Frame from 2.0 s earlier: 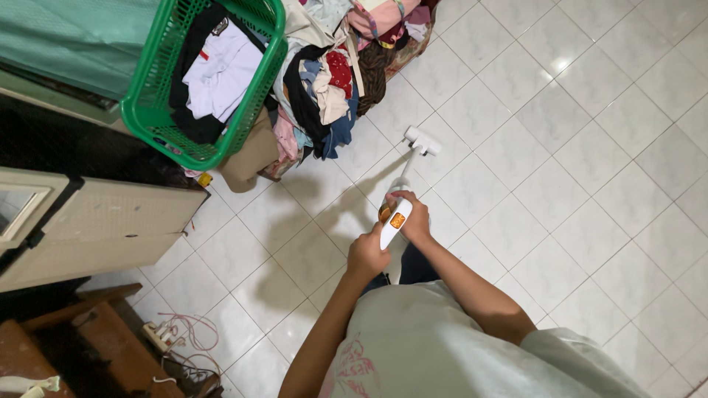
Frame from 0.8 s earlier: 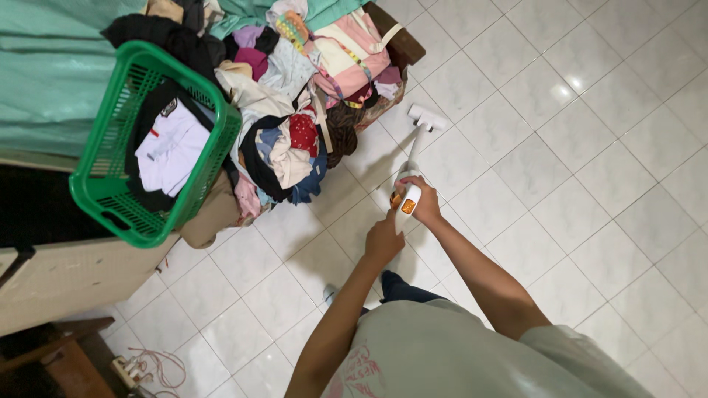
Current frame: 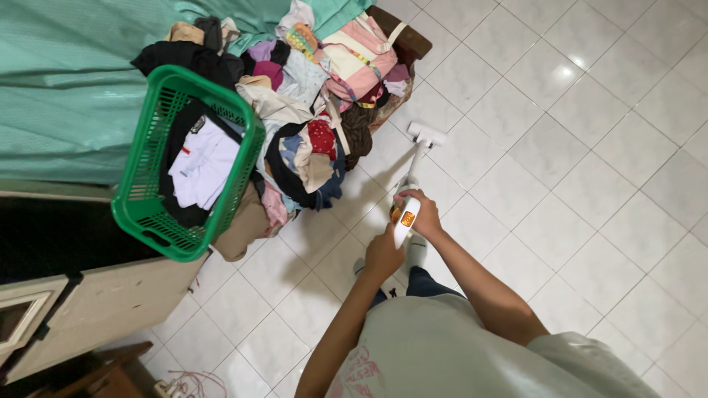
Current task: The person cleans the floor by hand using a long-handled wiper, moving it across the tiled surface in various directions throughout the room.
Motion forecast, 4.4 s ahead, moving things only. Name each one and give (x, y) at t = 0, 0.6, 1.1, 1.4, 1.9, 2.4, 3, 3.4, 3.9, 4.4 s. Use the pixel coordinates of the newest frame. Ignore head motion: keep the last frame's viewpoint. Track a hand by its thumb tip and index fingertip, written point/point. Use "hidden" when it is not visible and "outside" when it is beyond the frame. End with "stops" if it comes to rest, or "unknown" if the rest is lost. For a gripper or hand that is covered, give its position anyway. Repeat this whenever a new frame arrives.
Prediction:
white stick vacuum cleaner: (409, 184) (383, 207) (408, 168) (434, 130) (452, 108) (459, 111) (495, 97) (533, 90) (541, 85) (509, 34)
left hand: (401, 247)/(392, 226) (373, 267)/(369, 251) (401, 231)/(394, 208) (433, 195)/(422, 169) (460, 169)/(444, 149) (476, 168)/(457, 132) (499, 148)/(499, 145) (534, 107)/(513, 120) (544, 103)/(519, 116) (508, 56)/(497, 71)
right hand: (395, 198)/(399, 197) (371, 220)/(377, 219) (396, 181)/(399, 181) (425, 143)/(427, 144) (445, 126)/(450, 117) (481, 151)/(474, 155) (523, 127)/(523, 132) (575, 117)/(581, 119) (596, 103)/(600, 109) (554, 40)/(561, 48)

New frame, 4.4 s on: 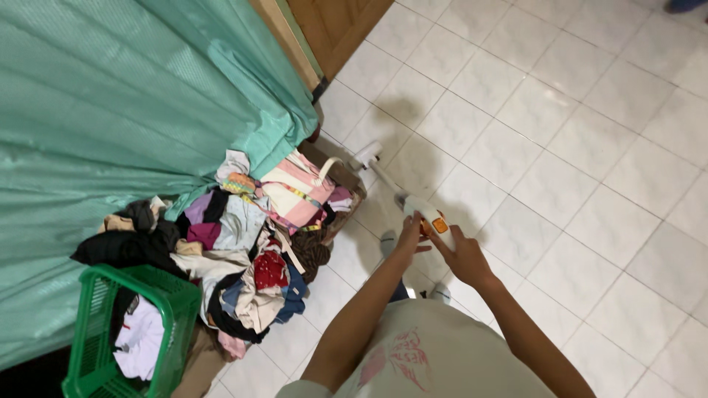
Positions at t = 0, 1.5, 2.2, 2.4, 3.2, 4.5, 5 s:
white stick vacuum cleaner: (407, 202) (423, 209) (447, 239) (437, 224) (365, 127) (406, 168) (472, 227)
left hand: (417, 212)/(416, 215) (438, 211)/(448, 226) (464, 245)/(468, 258) (450, 233)/(455, 244) (373, 140)/(378, 146) (419, 174)/(420, 187) (488, 232)/(485, 245)
right hand: (432, 237)/(447, 233) (454, 245)/(471, 258) (481, 288)/(491, 301) (463, 269)/(473, 280) (376, 150)/(385, 159) (430, 202)/(449, 202) (510, 279)/(516, 282)

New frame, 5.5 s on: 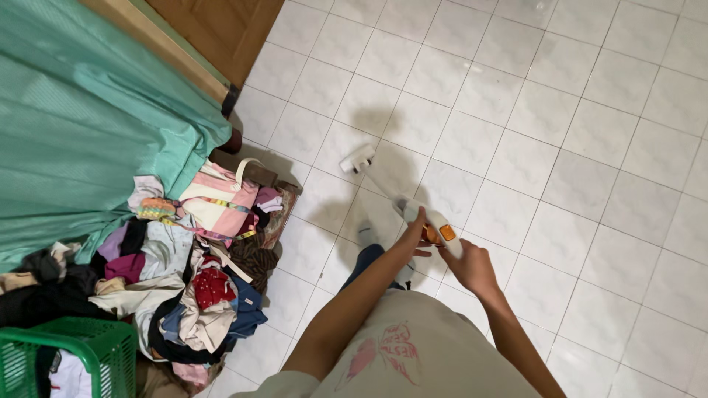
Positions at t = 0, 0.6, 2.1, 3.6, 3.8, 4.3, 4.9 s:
white stick vacuum cleaner: (405, 207) (363, 141) (435, 110) (393, 41) (385, 36) (391, 34) (433, 26)
left hand: (423, 208)/(428, 223) (377, 146)/(385, 160) (446, 112)/(452, 131) (407, 46)/(398, 69) (398, 43)/(389, 66) (402, 40)/(398, 59) (440, 34)/(435, 49)
right hand: (440, 250)/(449, 251) (387, 169)/(403, 178) (476, 126)/(494, 135) (420, 46)/(439, 58) (410, 36)/(429, 48) (422, 36)/(439, 44) (478, 17)/(486, 26)

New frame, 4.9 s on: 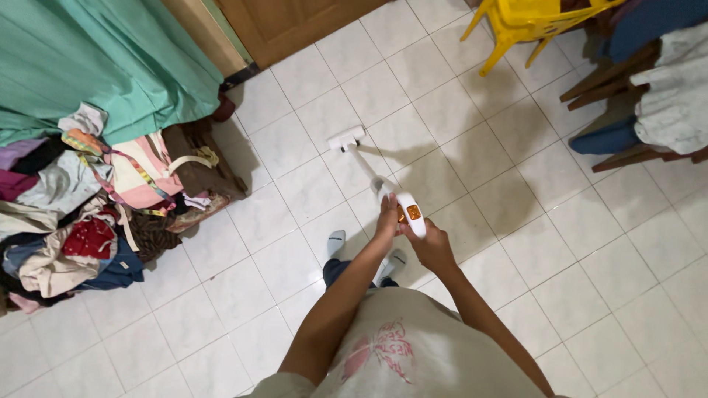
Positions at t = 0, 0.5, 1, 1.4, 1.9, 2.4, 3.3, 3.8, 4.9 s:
white stick vacuum cleaner: (383, 188) (383, 178) (357, 128) (346, 99) (370, 90) (428, 94) (394, 57) (351, 27) (453, 25)
left hand: (392, 194)/(390, 196) (386, 183)/(393, 185) (366, 140)/(371, 145) (355, 109)/(355, 116) (376, 102)/(383, 109) (431, 95)/(435, 105) (402, 64)/(400, 76) (361, 38)/(358, 55) (457, 24)/(450, 46)
right hand: (402, 225)/(411, 233) (400, 212)/(413, 216) (379, 156)/(387, 159) (368, 122)/(377, 130) (398, 107)/(407, 111) (478, 104)/(480, 103) (440, 68)/(443, 67) (386, 33)/(391, 35) (509, 14)/(513, 14)

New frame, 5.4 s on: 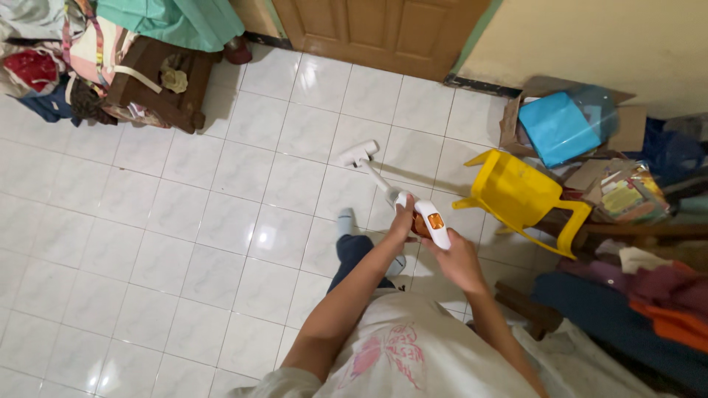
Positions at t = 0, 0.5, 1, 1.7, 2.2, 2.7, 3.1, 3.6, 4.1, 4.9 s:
white stick vacuum cleaner: (396, 198) (395, 160) (375, 93) (386, 103) (439, 178) (479, 235) (487, 225) (464, 155) (455, 125) (463, 199)
left hand: (409, 196)/(405, 202) (406, 172)/(397, 176) (385, 109)/(377, 120) (392, 117)/(395, 127) (450, 181)/(445, 187) (491, 232)/(479, 234) (501, 231)/(493, 234) (468, 173)/(454, 176) (457, 158)/(447, 166) (462, 200)/(450, 204)
right hand: (423, 239)/(436, 238) (415, 198)/(424, 201) (390, 119)/(401, 128) (404, 129)/(417, 140) (469, 214)/(478, 215) (515, 280)/(522, 288) (516, 274)/(523, 279) (484, 189)/(491, 186) (470, 154)/(478, 166) (497, 244)/(499, 251)

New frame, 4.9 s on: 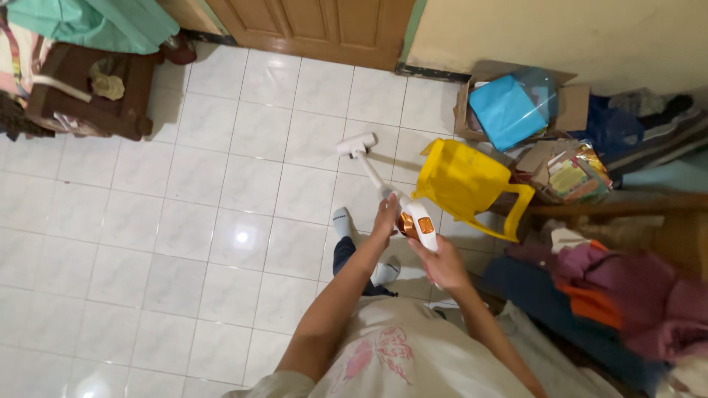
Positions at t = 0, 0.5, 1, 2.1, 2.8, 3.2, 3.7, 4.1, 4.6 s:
white stick vacuum cleaner: (389, 195) (345, 223) (264, 199) (260, 129) (273, 99) (210, 103) (163, 120) (204, 119) (289, 116)
left hand: (393, 195)/(387, 199) (355, 215)/(353, 219) (280, 191)/(282, 198) (273, 113)/(281, 122) (288, 90)/(296, 95) (233, 100)/(239, 108) (190, 119)/(199, 124) (221, 117)/(231, 127) (289, 113)/(295, 125)
right hand: (411, 240)/(417, 246) (377, 271)/(387, 271) (287, 223)/(306, 219) (300, 102)/(308, 92) (320, 73)/(328, 66) (241, 80)/(254, 73) (191, 102)/(204, 95) (231, 80)/(238, 75) (314, 54)/(310, 52)

